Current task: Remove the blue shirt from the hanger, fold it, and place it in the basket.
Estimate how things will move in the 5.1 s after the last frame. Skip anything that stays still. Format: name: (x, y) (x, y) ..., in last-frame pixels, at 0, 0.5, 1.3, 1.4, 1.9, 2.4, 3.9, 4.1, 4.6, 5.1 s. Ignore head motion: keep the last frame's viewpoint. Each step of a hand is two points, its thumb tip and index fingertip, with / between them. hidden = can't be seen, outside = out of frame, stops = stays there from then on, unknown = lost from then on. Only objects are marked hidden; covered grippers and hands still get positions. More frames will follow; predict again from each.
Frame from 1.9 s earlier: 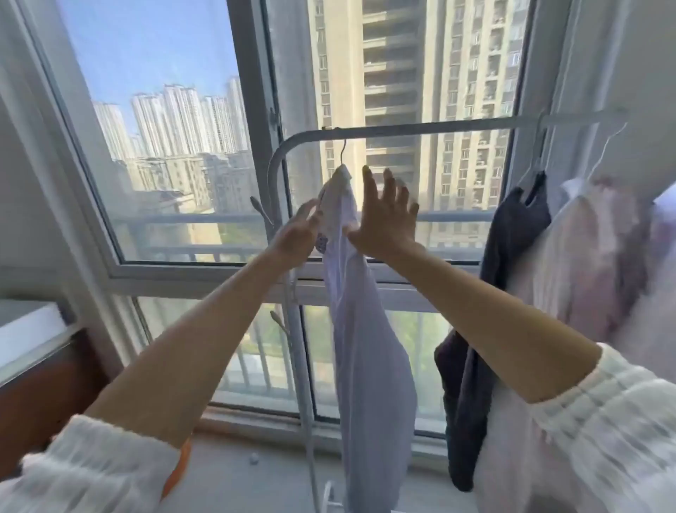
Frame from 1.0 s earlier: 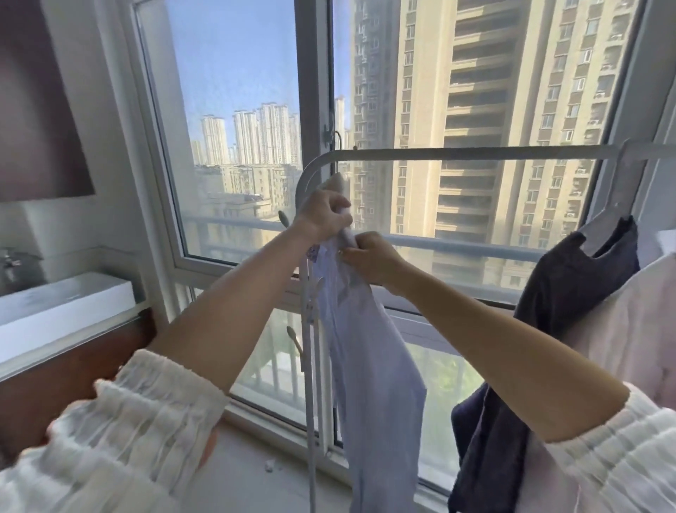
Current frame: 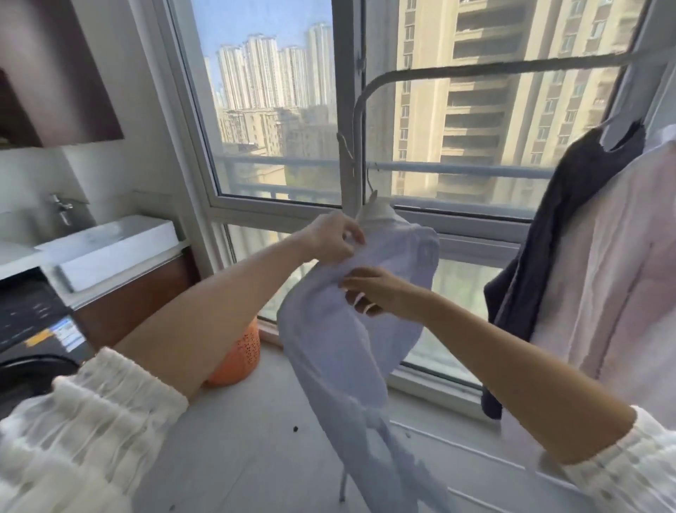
light blue collared shirt: (349, 338) (206, 425) outside outside outside outside outside outside outside outside
white clothes hanger: (375, 208) (168, 275) outside outside outside outside outside outside outside outside
left hand: (345, 251)/(362, 246) (110, 307)/(144, 297) outside outside outside outside outside outside outside outside
right hand: (338, 285)/(337, 293) (224, 319)/(233, 284) outside outside outside outside outside outside outside outside

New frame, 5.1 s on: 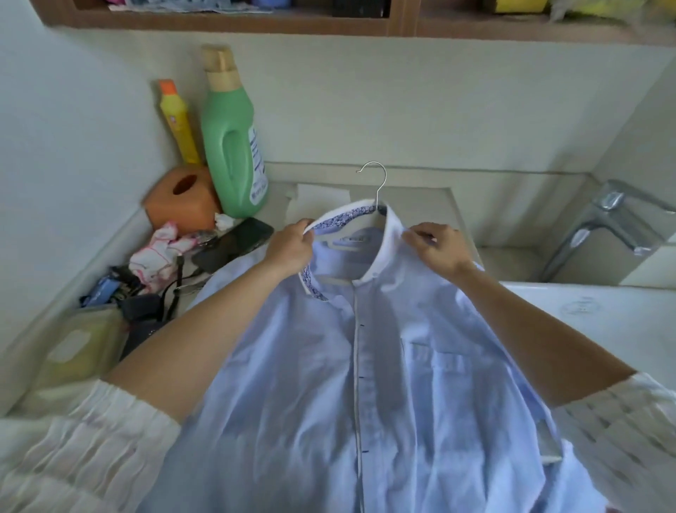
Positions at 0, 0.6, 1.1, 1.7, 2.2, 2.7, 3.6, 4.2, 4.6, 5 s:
light blue collared shirt: (359, 386) (357, 385) (357, 370) (369, 370) (368, 356) (368, 356) (368, 356) (368, 356) (370, 370) (366, 388)
white clothes hanger: (367, 224) (361, 241) (406, 222) (414, 203) (349, 100) (383, 152) (385, 158) (382, 165) stops
left hand: (309, 228)/(313, 225) (303, 238)/(302, 236) (299, 222)/(291, 235) (308, 263)/(300, 261) (212, 33)/(281, 83) (305, 158)/(304, 168) (336, 157)/(331, 165) (340, 203)/(337, 206) (304, 257)/(309, 266) (335, 260)/(339, 241)
right hand: (404, 233)/(409, 244) (368, 211)/(365, 225) (421, 191)/(410, 204) (455, 159)/(441, 175) (423, 36)/(407, 47) (418, 86)/(403, 106) (424, 158)/(421, 166) (380, 235)/(403, 238) (428, 231)/(425, 238) (409, 258)/(396, 252)

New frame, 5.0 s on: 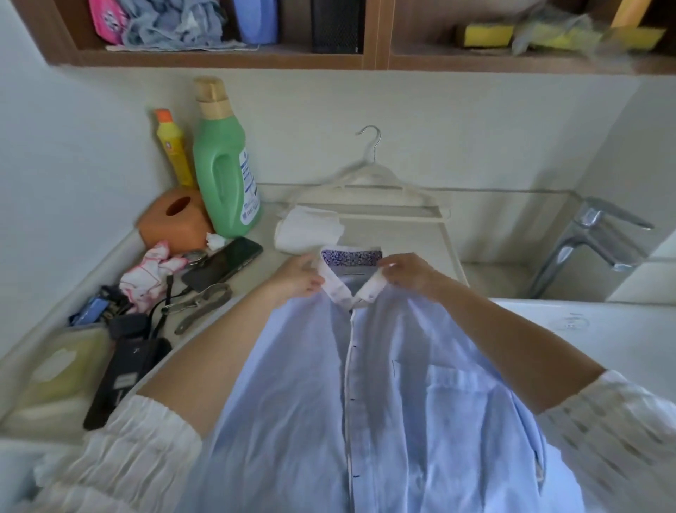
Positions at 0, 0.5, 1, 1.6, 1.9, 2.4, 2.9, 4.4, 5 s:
light blue collared shirt: (354, 407) (352, 408) (359, 405) (364, 415) (359, 404) (350, 408) (350, 407) outside outside
left hand: (319, 278)/(323, 259) (252, 312)/(236, 303) (237, 282)/(225, 296) (253, 309)/(234, 314) (238, 285)/(232, 294) (248, 307)/(225, 303) (233, 297)/(225, 299) outside/(19, 414) outside
right hand: (392, 275)/(380, 270) (411, 297)/(430, 297) (452, 305)/(464, 304) (444, 303)/(453, 310) (478, 272)/(480, 288) (454, 302)/(464, 305) (485, 270)/(480, 277) outside unknown

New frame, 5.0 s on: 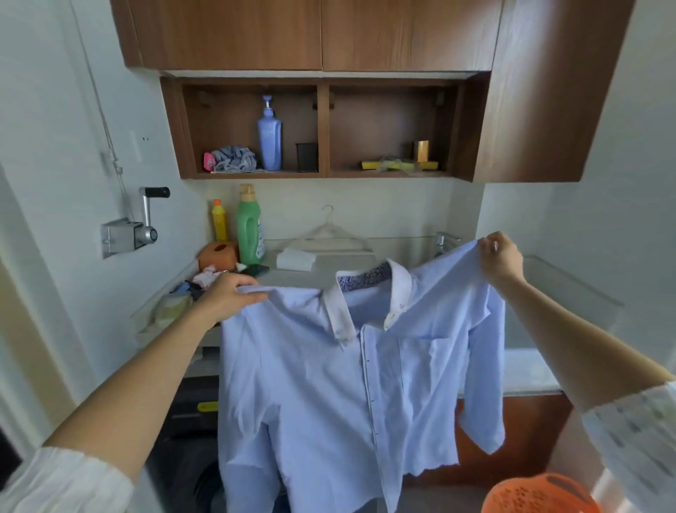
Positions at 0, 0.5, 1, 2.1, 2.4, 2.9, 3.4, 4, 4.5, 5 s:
light blue collared shirt: (359, 386) (405, 489) outside (421, 503) (425, 506) outside (395, 487) (342, 351) (324, 326) (325, 350)
left hand: (265, 295)/(262, 294) (286, 338)/(257, 346) (219, 371)/(227, 358) (273, 338)/(270, 358) (292, 341)/(263, 357) (232, 326)/(235, 327) (221, 336)/(211, 329) (246, 254)/(237, 250) (243, 255)/(241, 257) (261, 282)/(259, 277)
right hand: (486, 241)/(483, 247) (495, 334)/(521, 340) (491, 347)/(495, 348) (495, 305)/(491, 311) (491, 295)/(502, 308) (509, 344)/(513, 332) (519, 293)/(510, 277) (445, 250)/(442, 250) (402, 240)/(399, 248) (360, 265)/(364, 264)

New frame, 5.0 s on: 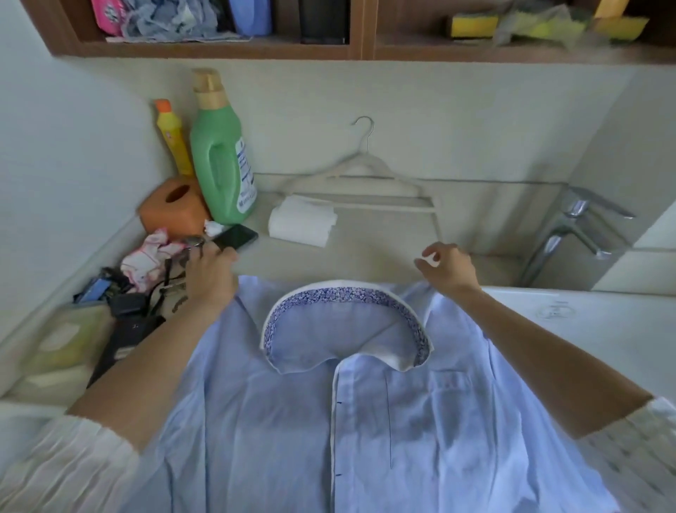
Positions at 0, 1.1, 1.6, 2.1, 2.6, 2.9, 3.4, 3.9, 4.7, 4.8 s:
light blue collared shirt: (338, 423) (338, 381) (340, 391) (331, 331) (335, 329) (323, 338) (313, 367) (304, 359) (317, 365) (320, 366)
left hand: (233, 277)/(231, 265) (315, 288)/(314, 275) (230, 289)/(219, 285) (207, 199)/(204, 198) (251, 234)/(239, 214) (223, 236)/(214, 241) (153, 334)/(151, 320) (93, 234)/(98, 227) (207, 289)/(224, 271) (203, 312)/(206, 267)
right hand: (415, 259)/(422, 254) (344, 294)/(338, 279) (438, 281)/(436, 271) (438, 201)/(438, 196) (398, 238)/(409, 219) (290, 249)/(289, 232) (224, 322)/(232, 282) (191, 328)/(246, 276) (280, 250)/(284, 263) (266, 271)/(285, 257)

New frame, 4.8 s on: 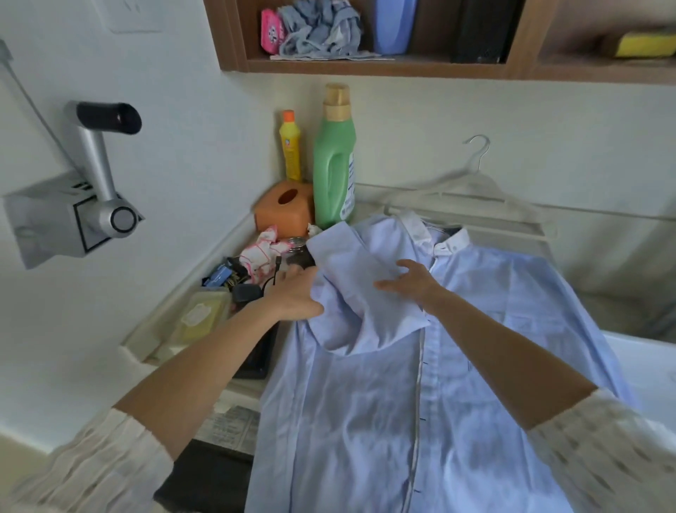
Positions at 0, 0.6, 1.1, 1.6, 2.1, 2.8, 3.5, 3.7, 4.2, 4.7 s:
light blue collared shirt: (417, 386) (418, 407) (415, 413) (413, 416) (411, 426) (390, 423) (387, 431) (385, 434) (382, 414) (392, 417)
left hand: (315, 311)/(317, 269) (308, 310)/(310, 293) (324, 325)/(308, 320) (308, 339)/(290, 354) (268, 331)/(267, 342) (219, 338)/(221, 350) (218, 426)/(203, 424) (162, 476)/(149, 483) (274, 320)/(279, 286) (285, 297)/(291, 302)
right hand: (375, 281)/(390, 268) (502, 283)/(469, 264) (504, 380)/(516, 356) (339, 345)/(333, 345) (319, 331)/(310, 297) (270, 344)/(272, 349) (235, 359)/(254, 316) (237, 364)/(254, 319) (368, 331)/(387, 306) (478, 446)/(497, 437)

